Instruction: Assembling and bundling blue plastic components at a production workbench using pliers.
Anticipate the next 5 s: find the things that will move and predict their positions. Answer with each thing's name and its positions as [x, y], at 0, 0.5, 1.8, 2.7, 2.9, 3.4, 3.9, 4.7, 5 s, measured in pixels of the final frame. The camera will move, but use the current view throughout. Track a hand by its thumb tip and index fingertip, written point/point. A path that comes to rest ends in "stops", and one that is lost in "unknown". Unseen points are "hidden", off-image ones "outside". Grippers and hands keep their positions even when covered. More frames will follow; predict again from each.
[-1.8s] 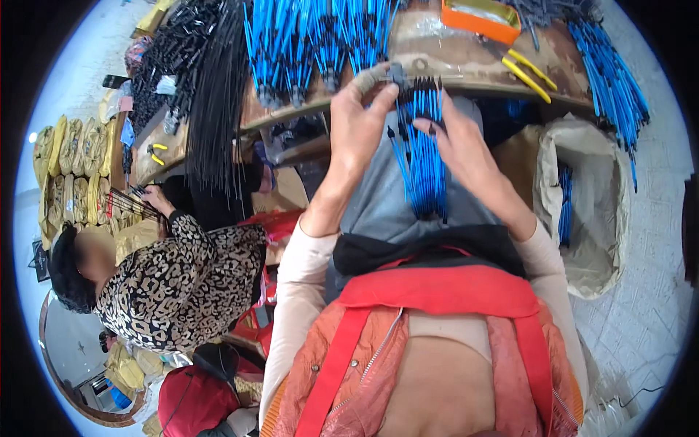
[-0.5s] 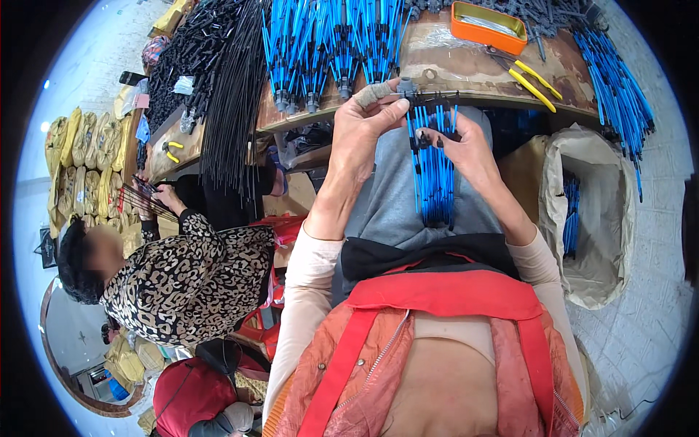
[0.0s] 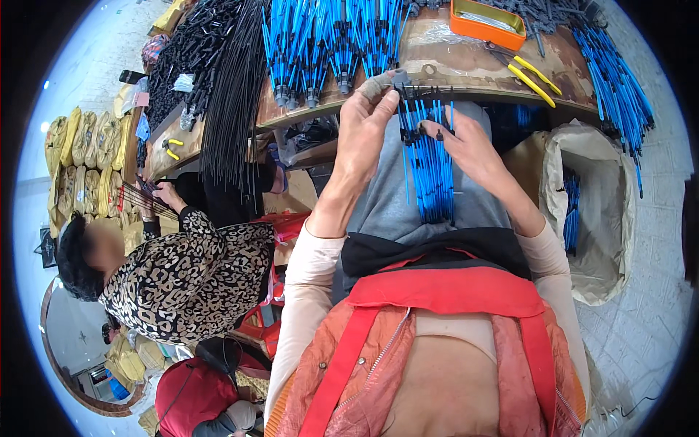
bundle of blue umbrella ribs with gray hub: [428, 158] [424, 173] [428, 187] [429, 192] [429, 194] [426, 195] [426, 194] [389, 211] [332, 236]
left hand: [399, 94]/[397, 76] [390, 112]/[401, 94] [390, 141]/[412, 117] [416, 146]/[398, 133] [414, 144]/[414, 128] [419, 140]/[428, 125] [420, 134]/[423, 126] [356, 160]/[358, 154] [308, 213]/[300, 195]
right hand: [431, 126]/[428, 118] [429, 142]/[422, 151] [423, 174]/[417, 175] [418, 184]/[419, 174] [432, 183]/[433, 170] [432, 178]/[422, 173] [431, 173]/[431, 177] [379, 199]/[392, 201] [341, 222]/[336, 211]

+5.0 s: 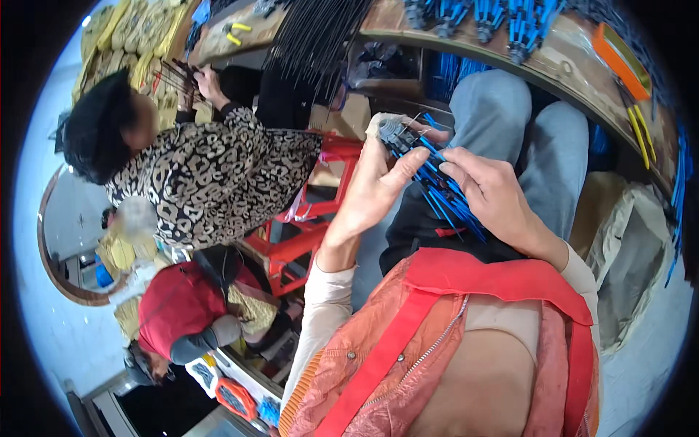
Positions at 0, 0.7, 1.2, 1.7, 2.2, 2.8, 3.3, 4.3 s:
bundle of blue umbrella ribs with gray hub: [437, 180] [428, 168] [430, 174] [428, 191] [465, 165] [555, 169] [544, 164] [540, 170]
yellow-handled pliers: [636, 125] [636, 125] [636, 125] [636, 125] [636, 125] [619, 96] [606, 157] [598, 186]
left hand: [425, 148]/[417, 125] [418, 139]/[421, 117] [429, 128]/[421, 122] [413, 162]/[407, 150] [455, 114]/[447, 111] [575, 158]/[568, 143] [569, 144]/[558, 127] [555, 183]/[567, 162]
right hand: [450, 170]/[446, 157] [442, 160]/[437, 149] [449, 163]/[450, 154] [434, 168]/[427, 153] [507, 163]/[495, 140] [617, 103]/[624, 95] [602, 158]/[598, 121] [594, 200]/[612, 170]

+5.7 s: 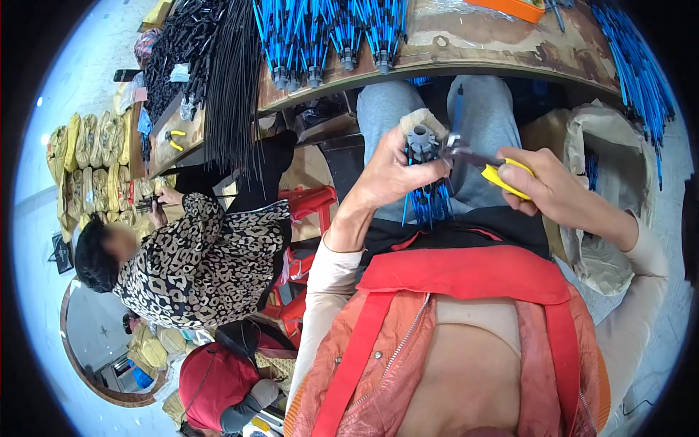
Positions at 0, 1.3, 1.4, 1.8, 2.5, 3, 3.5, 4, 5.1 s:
bundle of blue umbrella ribs with gray hub: [426, 186] [433, 208] [433, 210] [431, 199] [424, 188] [425, 189] [415, 194] [409, 203] [346, 177]
yellow-handled pliers: [494, 169] [499, 186] [503, 184] [504, 174] [506, 163] [500, 164] [481, 177] [486, 190] [529, 36]
left hand: [448, 169]/[443, 149] [467, 195]/[462, 165] [468, 199]/[465, 166] [472, 199]/[474, 150] [457, 172]/[453, 132] [458, 171]/[454, 130] [450, 183]/[444, 139] [442, 196]/[428, 164] [199, 131]/[231, 113]
right hand: [502, 167]/[507, 189] [504, 194]/[487, 167] [510, 194]/[493, 164] [519, 199]/[513, 156] [528, 208]/[523, 189] [515, 167]/[524, 163] [480, 188]/[492, 183] [479, 203]/[506, 225] [521, 68]/[499, 27]

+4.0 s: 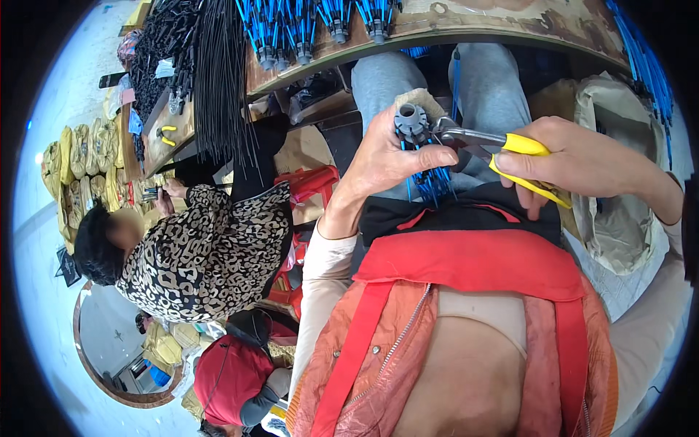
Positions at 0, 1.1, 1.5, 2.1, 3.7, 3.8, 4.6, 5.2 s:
bundle of blue umbrella ribs with gray hub: [426, 169] [359, 148] [468, 123] [454, 240] [452, 179] [452, 177] [430, 143] [443, 145]
yellow-handled pliers: [505, 153] [531, 8] [537, 9] stops
left hand: [459, 161]/[442, 131] [201, 111]/[234, 91] [348, 59]/[377, 67] [430, 235]/[436, 218] [417, 188]/[425, 163] [422, 197]/[425, 169] [426, 155]/[432, 135] [439, 165]/[438, 151]
right hand: [497, 166]/[522, 189] [525, 39]/outside [500, 166]/[498, 98] [470, 262]/[448, 213] [458, 172]/[450, 168] [455, 171]/[447, 168] [519, 108]/[504, 87] unknown

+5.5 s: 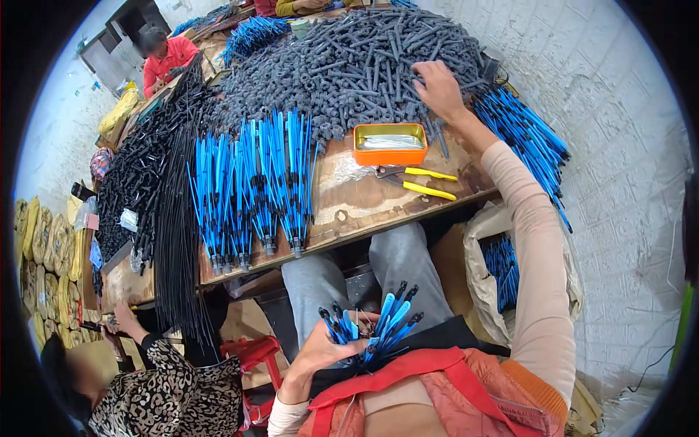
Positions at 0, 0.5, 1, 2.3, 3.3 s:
bundle of blue umbrella ribs with gray hub: [371, 326] [370, 353] [374, 378] stops
gray plastic tube with notched hub: [419, 79] [354, 289] [367, 364] [372, 367] [366, 373]
left hand: [360, 347]/[368, 332] [370, 364]/[366, 352] [371, 388]/[365, 370] [370, 381]/[359, 362] [363, 382]/[358, 367]
right hand: [421, 80]/[420, 72] [378, 275]/[366, 264] [363, 356]/[362, 354] [370, 361]/[373, 356] [367, 368]/[367, 362]

